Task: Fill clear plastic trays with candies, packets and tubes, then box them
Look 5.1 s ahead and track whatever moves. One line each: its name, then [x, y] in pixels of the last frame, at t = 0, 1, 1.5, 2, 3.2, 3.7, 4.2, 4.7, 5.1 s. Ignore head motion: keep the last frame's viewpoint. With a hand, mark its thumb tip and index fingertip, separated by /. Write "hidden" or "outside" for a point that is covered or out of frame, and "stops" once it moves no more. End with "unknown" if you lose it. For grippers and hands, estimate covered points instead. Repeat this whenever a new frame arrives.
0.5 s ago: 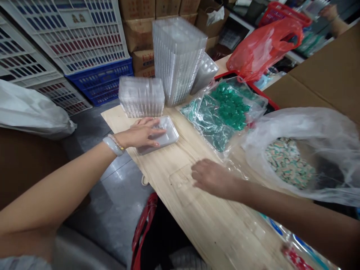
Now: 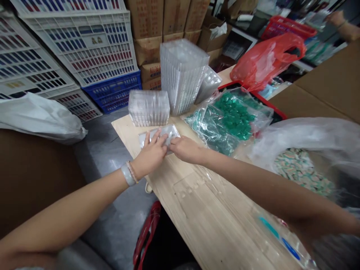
clear plastic tray: [194, 197] [194, 197] [194, 197] [194, 197] [194, 197] [214, 209] [211, 208] stops
clear plastic tray: [160, 140] [181, 164] [194, 162] [208, 160] [224, 180] stops
clear plastic tray: hidden hidden hidden hidden [162, 181] [171, 184] [167, 181] stops
left hand: [165, 152]/[167, 149] [160, 151]/[162, 142] unknown
right hand: [173, 149]/[172, 150] [176, 158]/[177, 156] unknown

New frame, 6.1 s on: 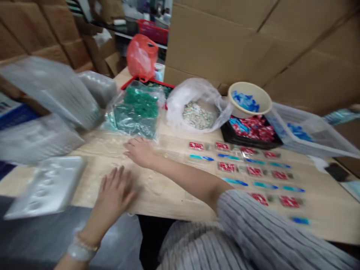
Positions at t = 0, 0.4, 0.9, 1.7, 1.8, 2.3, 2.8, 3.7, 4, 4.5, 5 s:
clear plastic tray: [177, 191] [199, 194] [196, 191] [185, 193] stops
clear plastic tray: [112, 194] [128, 190] stops
clear plastic tray: [121, 146] [128, 150] stops
green wrapped candy: hidden hidden hidden hidden hidden hidden hidden [171, 113] [221, 159] [199, 168] [200, 171]
left hand: [132, 188]/[128, 169] [167, 196]/[165, 176] [184, 181]/[183, 166] [147, 116]/[147, 114] [148, 116]/[147, 114] [132, 94]/[134, 96] [140, 100]/[138, 95] [162, 112]/[164, 111] [196, 164]/[195, 158] [202, 170]/[196, 166] [201, 171]/[198, 169]
right hand: [127, 156]/[128, 149] [203, 202]/[200, 182] [200, 196]/[195, 176] [159, 113]/[155, 111] [159, 112]/[155, 110] [149, 95]/[147, 96] [146, 99]/[145, 97] [171, 110]/[170, 106] [220, 157]/[217, 154] [201, 168]/[199, 167] [210, 172]/[207, 170]

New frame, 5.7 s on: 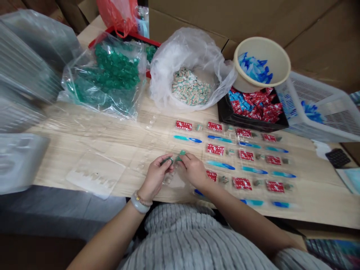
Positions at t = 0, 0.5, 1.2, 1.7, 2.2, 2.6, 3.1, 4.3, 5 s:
green wrapped candy: [167, 160] [173, 163] [178, 165] [181, 172] [176, 166] [175, 164] hidden [175, 168] [175, 168]
green wrapped candy: hidden hidden hidden hidden hidden hidden [173, 165] [173, 179] [173, 179]
left hand: [173, 162]/[173, 155] [174, 164]/[175, 159] [175, 165]/[178, 165] [174, 172]/[168, 177] [173, 173]/[170, 181] [172, 170]/[171, 178] [156, 152]/[168, 161] [168, 178]/[171, 178] [151, 97]/[153, 101]
right hand: [180, 162]/[179, 160] [179, 166]/[176, 162] [182, 169]/[182, 164] [186, 170]/[184, 166] [180, 170]/[175, 167] [174, 169]/[174, 167] [175, 168]/[170, 163] [176, 181]/[174, 178] [193, 155]/[190, 152]

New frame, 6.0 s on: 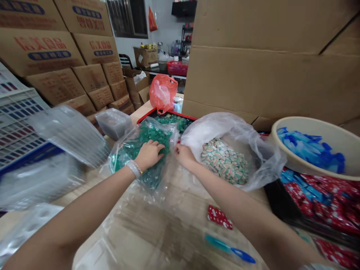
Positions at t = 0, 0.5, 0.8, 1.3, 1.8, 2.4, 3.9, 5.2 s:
green wrapped candy: hidden [143, 156] [149, 164] [148, 167] [152, 162] [155, 157] [137, 204] outside
left hand: [163, 156]/[164, 150] [150, 146]/[148, 148] [154, 163]/[155, 157] [150, 158]/[153, 161] [149, 165]/[148, 154] [153, 162]/[158, 155] [140, 191]/[145, 189] outside
right hand: [178, 150]/[174, 150] [170, 148]/[165, 148] [168, 154]/[166, 151] [155, 162]/[163, 162] [156, 159]/[160, 161] [157, 155]/[161, 154] [156, 180]/[155, 175] outside/[213, 266]

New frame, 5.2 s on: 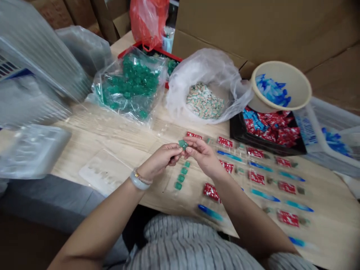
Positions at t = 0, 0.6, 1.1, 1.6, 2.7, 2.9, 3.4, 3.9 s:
green wrapped candy: [183, 144] [190, 169] [180, 191] [179, 194] [188, 191] [187, 189] [176, 195] [173, 195]
left hand: [184, 151]/[181, 156] [183, 183]/[182, 191] [177, 188]/[177, 193] [179, 192]/[177, 196] [187, 193]/[188, 193] [187, 192]/[183, 190] [173, 198]/[177, 201] [172, 194]/[174, 197]
right hand: [187, 151]/[184, 141] [195, 173]/[194, 168] [183, 198]/[181, 190] [180, 200]/[177, 192] [192, 201]/[193, 198] [193, 197]/[194, 196] [184, 199]/[181, 201] [177, 201]/[175, 199]

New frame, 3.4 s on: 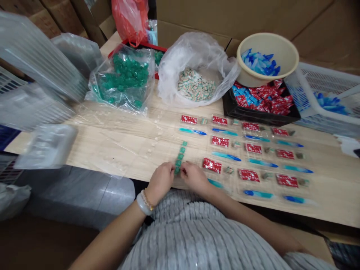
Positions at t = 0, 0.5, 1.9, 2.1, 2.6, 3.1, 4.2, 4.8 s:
green wrapped candy: hidden hidden [149, 101] [158, 107] [159, 130] stops
green wrapped candy: hidden hidden hidden hidden hidden hidden [138, 110] [143, 117]
left hand: [173, 170]/[177, 172] [171, 166]/[174, 169] [151, 102]/[153, 100] [162, 106]/[162, 112] [152, 145]/[157, 140] [130, 108]/[134, 103] [141, 107]/[145, 109] [144, 114]/[148, 120]
right hand: [184, 171]/[181, 173] [177, 173]/[176, 173] [152, 88]/[150, 91] [161, 108]/[158, 106] [161, 133]/[160, 132] [151, 111]/[148, 109] [141, 106]/[144, 107] [145, 117]/[139, 115]

